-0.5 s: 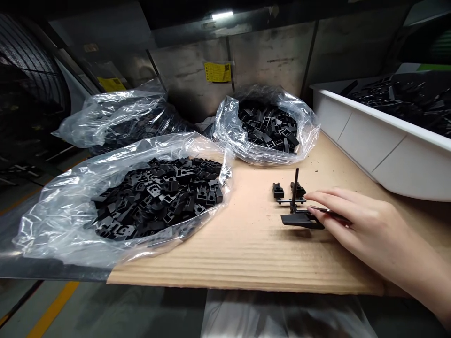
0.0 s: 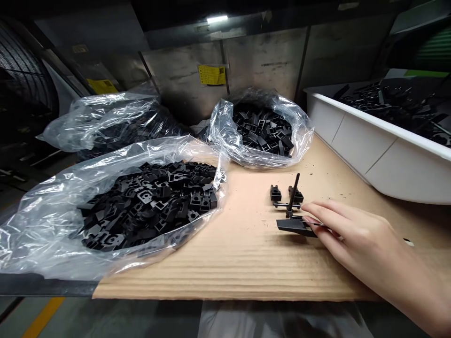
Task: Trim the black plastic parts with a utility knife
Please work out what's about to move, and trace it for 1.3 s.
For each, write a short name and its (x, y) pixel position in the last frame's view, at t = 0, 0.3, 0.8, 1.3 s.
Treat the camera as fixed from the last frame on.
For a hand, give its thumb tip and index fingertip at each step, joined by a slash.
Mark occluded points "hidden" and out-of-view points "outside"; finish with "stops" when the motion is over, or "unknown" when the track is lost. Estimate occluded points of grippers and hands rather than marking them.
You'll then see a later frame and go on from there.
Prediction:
black plastic sprue with molded parts: (290, 209) (290, 207) (271, 219) (272, 221)
slim utility knife: (317, 223) (317, 190) (306, 202) (317, 239)
right hand: (320, 223)/(304, 215) (296, 194)/(296, 191) (277, 209)/(278, 218) (291, 234)/(285, 246)

